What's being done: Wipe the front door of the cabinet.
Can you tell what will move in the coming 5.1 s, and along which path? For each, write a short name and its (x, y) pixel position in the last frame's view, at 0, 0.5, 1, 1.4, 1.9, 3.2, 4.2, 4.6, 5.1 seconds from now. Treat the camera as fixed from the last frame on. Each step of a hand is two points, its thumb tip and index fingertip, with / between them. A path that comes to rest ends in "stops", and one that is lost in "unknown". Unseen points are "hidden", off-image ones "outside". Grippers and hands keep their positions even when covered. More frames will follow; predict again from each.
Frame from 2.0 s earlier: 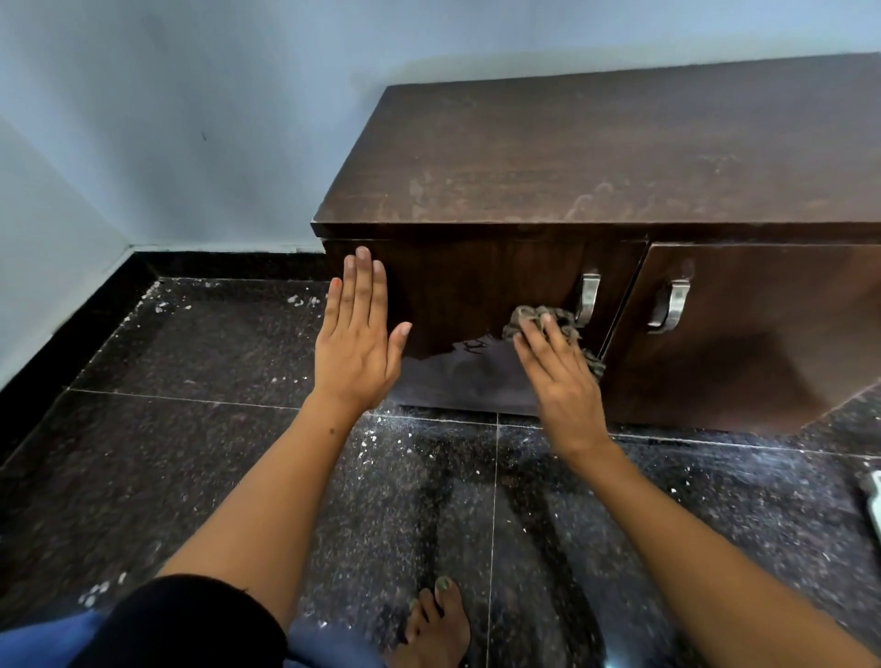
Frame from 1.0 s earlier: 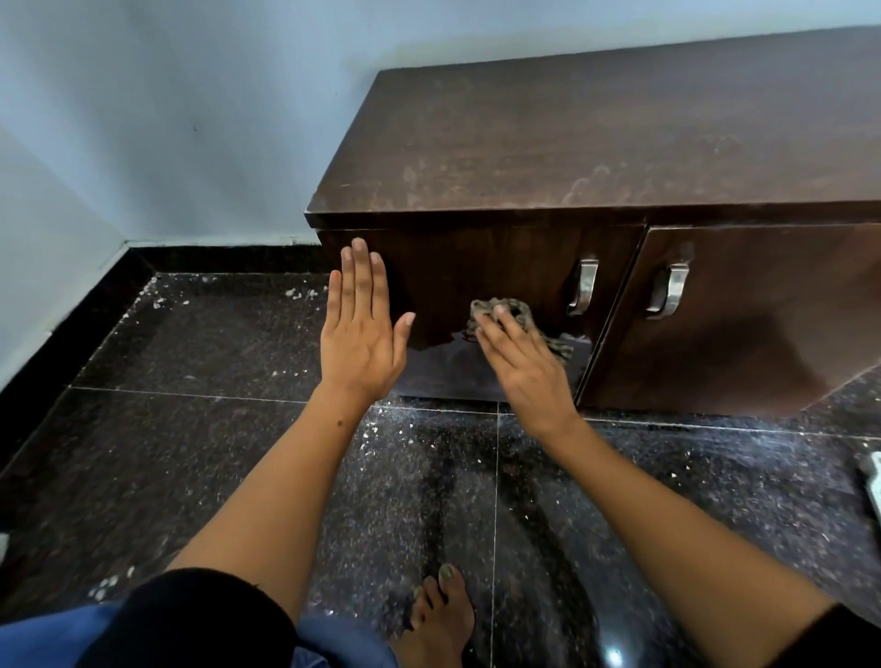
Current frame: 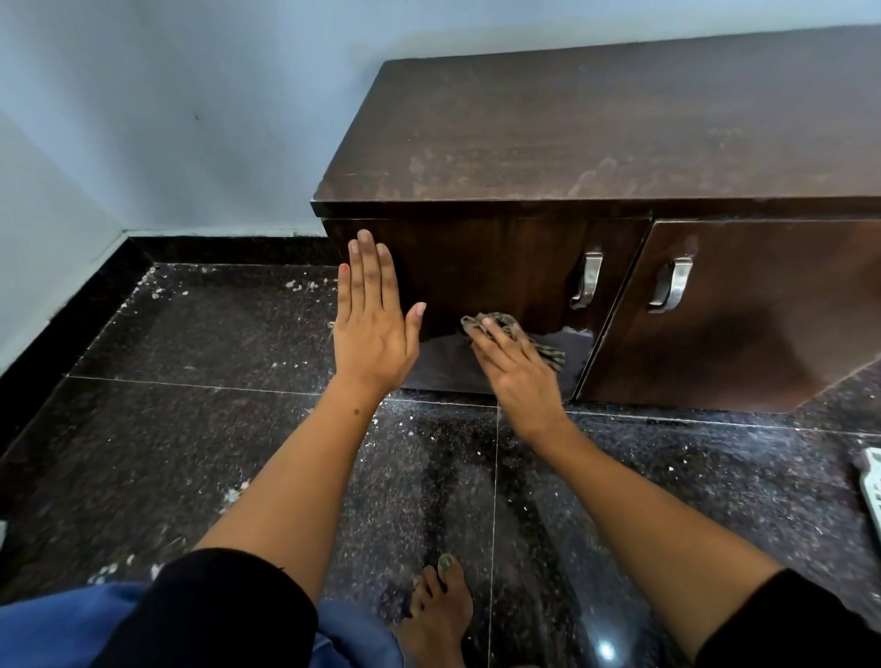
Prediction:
green checkered rag: (512, 337) (518, 328) (527, 312) (577, 340) (534, 354) (527, 383) (535, 398) (540, 383) (534, 327)
left hand: (418, 296)/(374, 243) (426, 292)/(375, 246) (446, 286)/(384, 250) (460, 296)/(409, 250) (447, 302)/(411, 247) (440, 304)/(410, 247) (443, 301)/(408, 247) (444, 302)/(409, 247) (407, 303)/(374, 248)
right hand: (508, 370)/(480, 332) (518, 364)/(495, 321) (536, 358)/(510, 311) (564, 392)/(558, 335) (561, 356)/(585, 350) (549, 376)/(549, 374) (552, 390)/(554, 386) (557, 377)/(568, 373) (530, 381)/(502, 324)

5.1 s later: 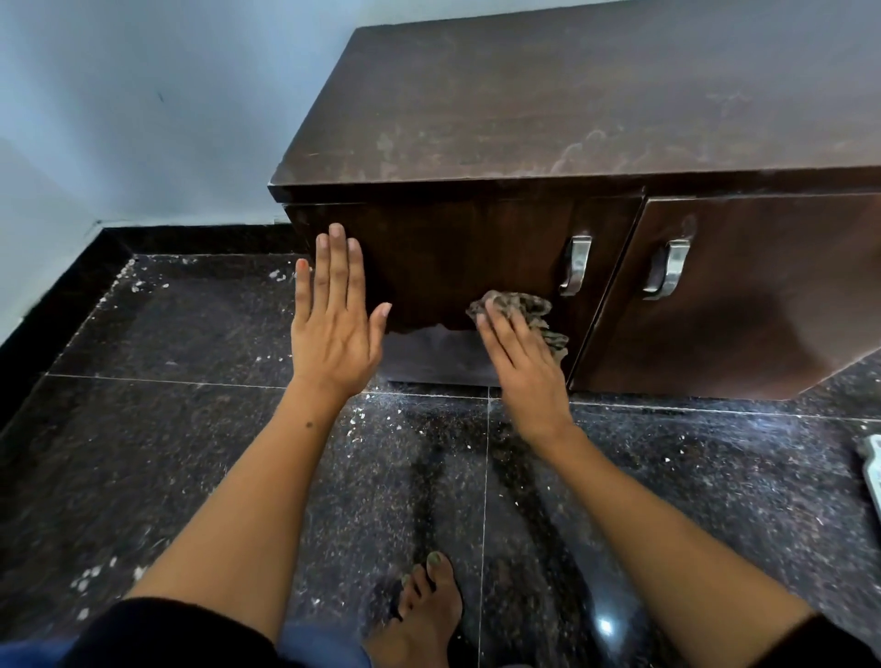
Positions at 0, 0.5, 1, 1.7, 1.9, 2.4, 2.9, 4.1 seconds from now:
green checkered rag: (522, 317) (516, 335) (506, 312) (493, 330) (476, 321) (482, 351) (467, 342) (420, 336)
left hand: (382, 295)/(343, 235) (370, 298)/(334, 240) (361, 296)/(323, 236) (346, 279)/(303, 216) (341, 278)/(301, 215) (341, 285)/(307, 224) (343, 284)/(306, 222) (335, 276)/(300, 216)
right hand: (519, 374)/(487, 314) (508, 375)/(472, 338) (492, 340)/(461, 306) (479, 362)/(442, 322) (462, 352)/(429, 316) (467, 380)/(435, 347) (452, 370)/(420, 339) (389, 367)/(369, 325)

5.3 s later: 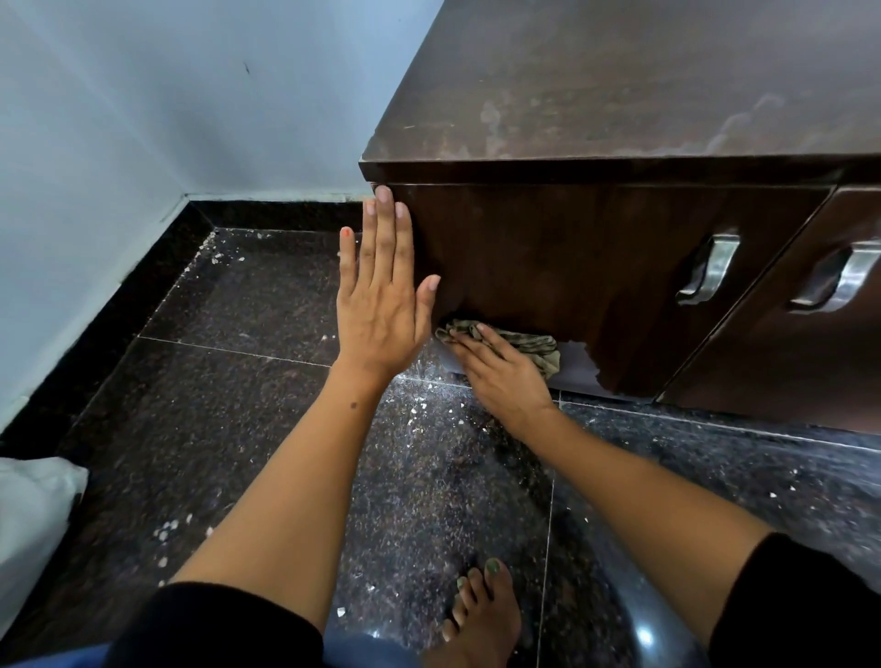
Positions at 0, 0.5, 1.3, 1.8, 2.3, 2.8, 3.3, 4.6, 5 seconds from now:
green checkered rag: (507, 344) (508, 352) (508, 358) (502, 362) (507, 370) (499, 372) (569, 380) (626, 354) (644, 382)
left hand: (429, 266)/(392, 202) (439, 269)/(399, 206) (437, 269)/(399, 208) (437, 268)/(398, 209) (443, 266)/(399, 210) (448, 265)/(399, 211) (460, 268)/(406, 216) (499, 294)/(449, 239) (506, 292)/(454, 239)
right hand: (473, 380)/(451, 340) (465, 384)/(444, 343) (470, 387)/(452, 348) (461, 393)/(444, 357) (467, 398)/(447, 363) (454, 401)/(436, 367) (531, 409)/(507, 376) (631, 393)/(592, 360) (631, 410)/(591, 385)

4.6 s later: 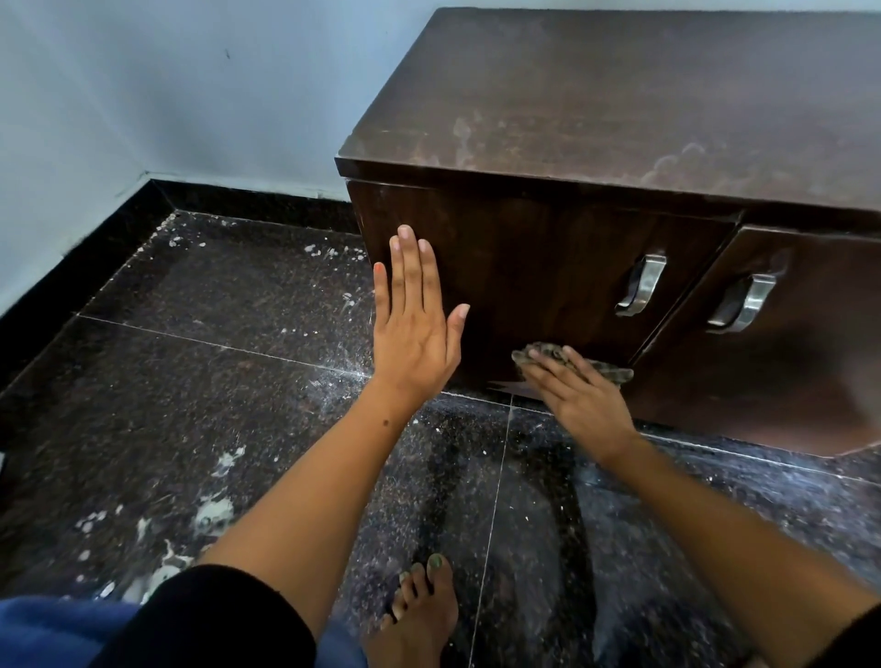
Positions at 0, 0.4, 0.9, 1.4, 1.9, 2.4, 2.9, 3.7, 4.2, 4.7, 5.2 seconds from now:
green checkered rag: (573, 364) (587, 390) (545, 394) (547, 388) (628, 385) (655, 343) (694, 338) (672, 317) (654, 338) (805, 297) (868, 295)
left hand: (459, 295)/(416, 240) (466, 294)/(420, 240) (474, 298)/(424, 249) (485, 304)/(436, 252) (497, 314)/(457, 258) (532, 318)/(504, 251) (541, 318)/(513, 252) (539, 320)/(512, 252) (543, 320)/(513, 253) (547, 319)/(513, 253) (617, 330)/(600, 251)
right hand: (575, 400)/(542, 367) (574, 416)/(540, 391) (524, 423)/(500, 396) (524, 418)/(500, 391) (617, 407)/(597, 384) (647, 382)/(639, 332) (670, 379)/(742, 322) (632, 352)/(710, 307) (637, 370)/(699, 322) (800, 351)/(803, 303) (821, 350)/(859, 290)

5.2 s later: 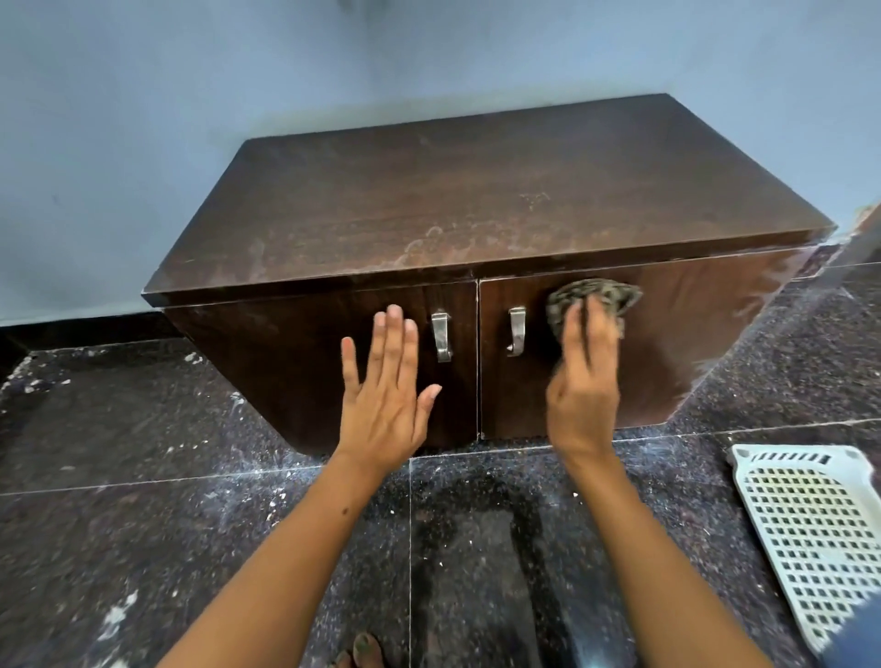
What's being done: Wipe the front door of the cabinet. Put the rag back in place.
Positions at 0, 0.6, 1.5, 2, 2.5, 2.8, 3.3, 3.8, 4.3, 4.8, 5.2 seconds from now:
green checkered rag: (591, 306) (670, 294) (680, 372) (667, 346) (661, 387) (616, 424) (544, 364) (497, 428) (466, 445) (522, 437) (610, 429)
left hand: (432, 376)/(398, 317) (477, 362)/(452, 302) (478, 360)/(451, 300) (478, 359)/(452, 301) (478, 361)/(455, 303) (476, 365)/(454, 307) (448, 382)/(434, 324) (432, 388)/(417, 330) (420, 421)/(394, 368) (505, 415)/(514, 429) (618, 440)/(605, 433)
right hand: (580, 352)/(583, 304) (659, 332)/(687, 275) (712, 371)/(737, 356) (669, 355)/(718, 341) (674, 392)/(710, 383) (630, 431)/(624, 413) (537, 365)/(589, 354) (513, 433)/(525, 421) (479, 433)/(462, 421) (535, 437)/(504, 402) (630, 421)/(627, 408)

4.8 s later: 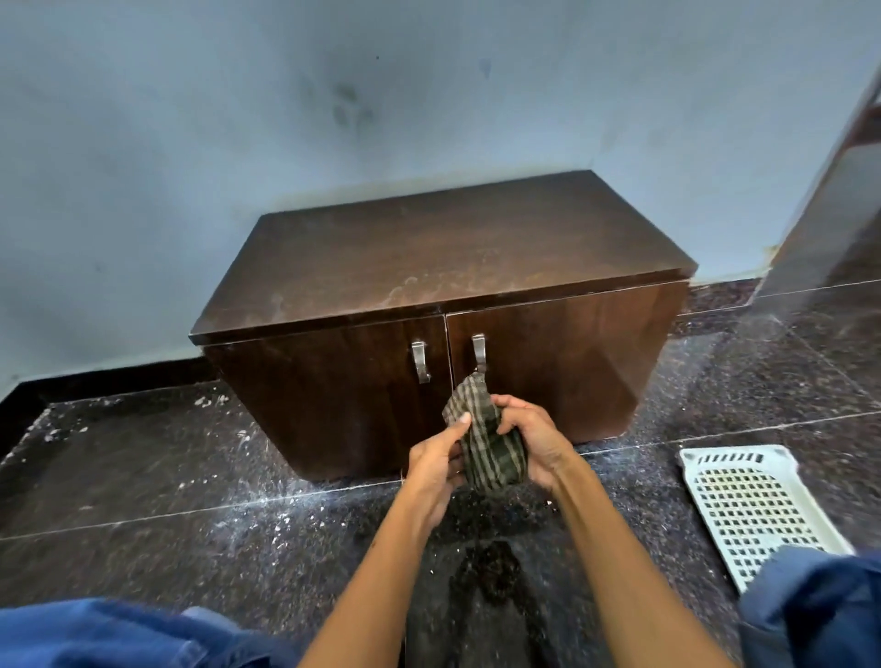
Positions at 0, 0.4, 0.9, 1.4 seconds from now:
green checkered rag: (486, 435) (555, 425) (657, 456) (776, 531)
left hand: (471, 418)/(480, 430) (558, 432)/(550, 428) (661, 452)/(664, 454) (752, 522)/(718, 495)
right hand: (496, 435)/(471, 409) (571, 420)/(568, 409) (662, 468)/(668, 447) (810, 544)/(798, 534)

